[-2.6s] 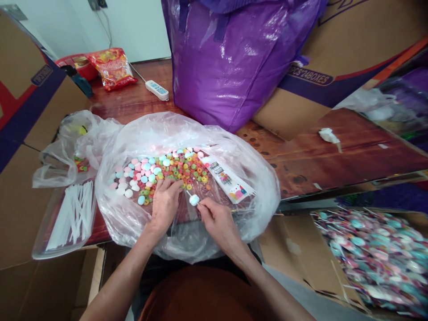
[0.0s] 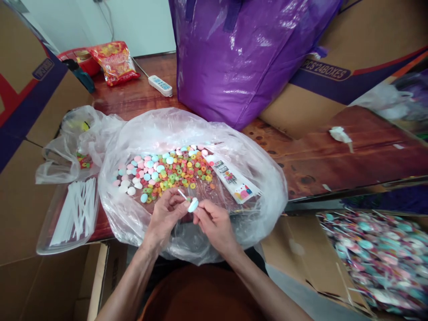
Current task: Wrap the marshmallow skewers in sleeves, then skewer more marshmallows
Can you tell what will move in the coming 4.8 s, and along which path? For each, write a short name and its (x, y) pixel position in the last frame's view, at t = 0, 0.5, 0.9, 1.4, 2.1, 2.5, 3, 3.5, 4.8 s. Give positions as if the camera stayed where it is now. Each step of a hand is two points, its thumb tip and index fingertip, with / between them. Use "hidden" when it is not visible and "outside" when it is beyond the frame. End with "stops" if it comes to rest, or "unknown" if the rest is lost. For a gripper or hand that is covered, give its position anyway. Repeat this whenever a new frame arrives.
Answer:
skewer with blue marshmallows: (193, 205) (197, 197) (194, 198) (194, 197) (198, 196) (203, 196) (203, 198) (198, 200) (214, 194)
pink and blue marshmallow: hidden hidden hidden hidden (176, 187) (184, 195) (185, 193) (183, 183) (209, 186)
left hand: (191, 200)/(185, 192) (158, 170)/(161, 163) (151, 170)/(153, 167) (151, 167)/(160, 160) (174, 184)/(174, 178) (178, 199)/(187, 189) (186, 195)/(192, 187) (183, 185)/(183, 178) (192, 182)/(197, 178)
right hand: (196, 206)/(198, 220) (201, 202)/(200, 211) (199, 203)/(198, 211) (199, 204)/(197, 210) (203, 202)/(201, 209) (209, 203)/(205, 209) (209, 204)/(205, 211) (205, 205)/(202, 216) (219, 199)/(218, 211)

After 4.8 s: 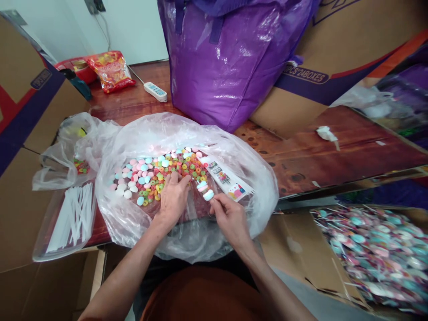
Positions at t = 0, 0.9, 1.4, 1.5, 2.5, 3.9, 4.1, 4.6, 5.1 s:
skewer with blue marshmallows: (208, 194) (198, 198) (194, 197) (193, 198) (183, 198) (193, 198) (190, 199) stops
pink and blue marshmallow: (203, 186) (190, 189) (185, 190) (184, 190) (177, 191) (186, 190) (184, 192) (182, 195) (185, 196)
blue marshmallow: hidden hidden hidden hidden hidden (160, 190) (162, 192) (167, 194) (169, 195)
left hand: (187, 184)/(191, 180) (180, 177)/(179, 177) (180, 184)/(176, 185) (179, 185)/(176, 184) (152, 181)/(156, 177) (162, 199)/(167, 198) (160, 197)/(163, 193) (166, 197)/(168, 198) (167, 198)/(171, 188)
right hand: (213, 199)/(212, 211) (205, 203)/(200, 209) (201, 204)/(198, 212) (200, 204)/(197, 212) (188, 202)/(190, 215) (197, 203)/(197, 212) (195, 204)/(195, 214) stops

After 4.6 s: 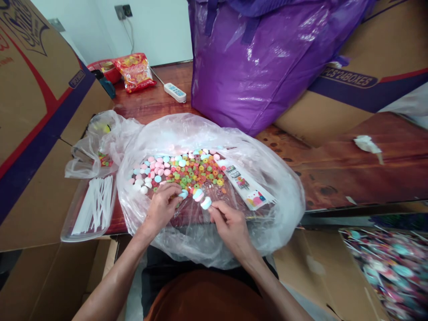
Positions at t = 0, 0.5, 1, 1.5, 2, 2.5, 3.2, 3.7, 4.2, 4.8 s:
skewer with blue marshmallows: (206, 203) (209, 204) (206, 207) (199, 208) (198, 207) (197, 207) (193, 203) (209, 202) (310, 177) (312, 179)
pink and blue marshmallow: (199, 195) (202, 197) (198, 200) (191, 200) (192, 199) (191, 198) (188, 196) (202, 194) (305, 169) (306, 169)
blue marshmallow: (183, 193) (185, 194) (178, 191) (179, 189) (183, 191) (185, 191) (184, 190) (197, 186) (299, 163) (300, 162)
left hand: (183, 196)/(184, 197) (183, 197)/(187, 188) (180, 194)/(177, 183) (182, 192)/(179, 182) (182, 195)/(184, 187) (184, 194)/(187, 187) (184, 194)/(187, 187) (190, 190)/(187, 185) (158, 179)/(160, 175) (160, 173)/(160, 169)
right hand: (211, 207)/(211, 217) (214, 209)/(213, 218) (211, 212)/(211, 222) (206, 212)/(205, 224) (205, 212)/(204, 225) (202, 212)/(201, 223) (200, 207)/(198, 219) (213, 208)/(207, 215) (313, 185)/(313, 184) (255, 180)/(249, 179)

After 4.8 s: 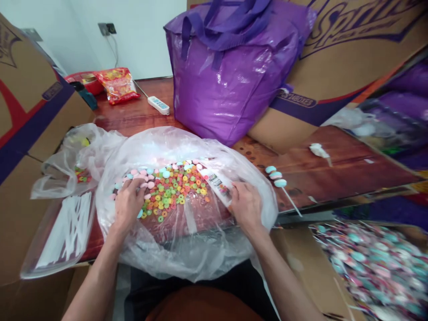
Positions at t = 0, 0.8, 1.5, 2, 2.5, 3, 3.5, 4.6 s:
white skewer stick: hidden hidden (187, 193) (190, 194) (182, 206) (178, 211) (180, 213) (186, 208)
pink marshmallow: hidden hidden (169, 198) (177, 201) (166, 197) (168, 199) (175, 206) (186, 207)
left hand: (144, 186)/(145, 181) (149, 185)/(156, 180) (172, 197)/(173, 191) (177, 204)/(179, 196) (168, 198)/(167, 191) (168, 201)/(168, 194) (174, 209)/(178, 203) (158, 190)/(167, 187)
right hand: (235, 187)/(230, 186) (241, 193)/(240, 196) (179, 201)/(176, 203) (181, 204)/(184, 207) (193, 216)/(181, 213) (188, 220)/(176, 213) (181, 216)/(174, 223) (191, 214)/(189, 224)

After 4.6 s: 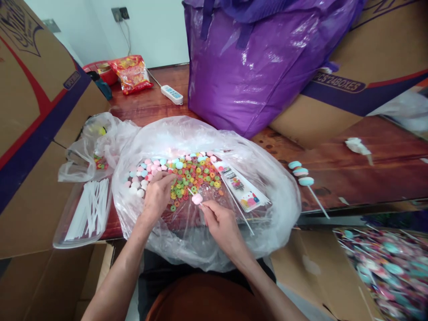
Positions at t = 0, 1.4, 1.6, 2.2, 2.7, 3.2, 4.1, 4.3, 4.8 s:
white skewer stick: (198, 200) (189, 198) (185, 196) (191, 199) (185, 199) (186, 199) (195, 196) (194, 197) (192, 197)
pink marshmallow: (197, 199) (189, 197) (183, 194) (190, 197) (185, 197) (185, 198) (195, 195) (193, 196) (192, 197)
left hand: (170, 181)/(178, 178) (173, 181)/(174, 179) (177, 186)/(177, 184) (169, 186)/(173, 182) (173, 186)/(172, 186) (179, 191)/(172, 188) (173, 169)/(175, 164) (153, 171)/(154, 167) (159, 175)/(161, 173)
right hand: (203, 206)/(200, 215) (196, 203)/(192, 213) (190, 201)/(187, 211) (198, 205)/(193, 212) (192, 205)/(188, 212) (191, 205)/(188, 213) (197, 200)/(199, 213) (197, 201)/(198, 215) (196, 203)/(195, 214)

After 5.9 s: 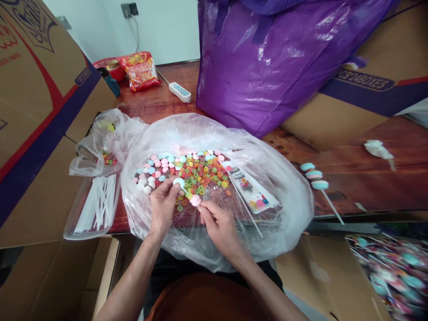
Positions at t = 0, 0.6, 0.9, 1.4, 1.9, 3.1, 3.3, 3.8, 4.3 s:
white skewer stick: (196, 202) (197, 200) (196, 203) (197, 203) (211, 200) (203, 204) (204, 204) (202, 205) (198, 205)
pink marshmallow: (195, 201) (196, 199) (196, 202) (196, 202) (210, 199) (203, 203) (204, 204) (201, 204) (198, 205)
blue and pink marshmallow: (179, 183) (182, 185) (185, 190) (189, 197) (202, 190) (194, 195) (194, 197) (191, 197) (188, 197)
left hand: (181, 183)/(179, 177) (183, 187)/(182, 180) (184, 193)/(187, 186) (186, 202)/(191, 193) (189, 192)/(194, 187) (188, 189)/(189, 186) (188, 193)/(189, 188) (186, 192)/(187, 189) (185, 191)/(186, 188)
right hand: (201, 207)/(197, 216) (202, 206)/(198, 216) (201, 207)/(200, 218) (200, 205)/(203, 219) (213, 204)/(214, 216) (208, 209)/(211, 223) (210, 209)/(212, 223) (207, 209)/(204, 220) (204, 209)/(202, 221)

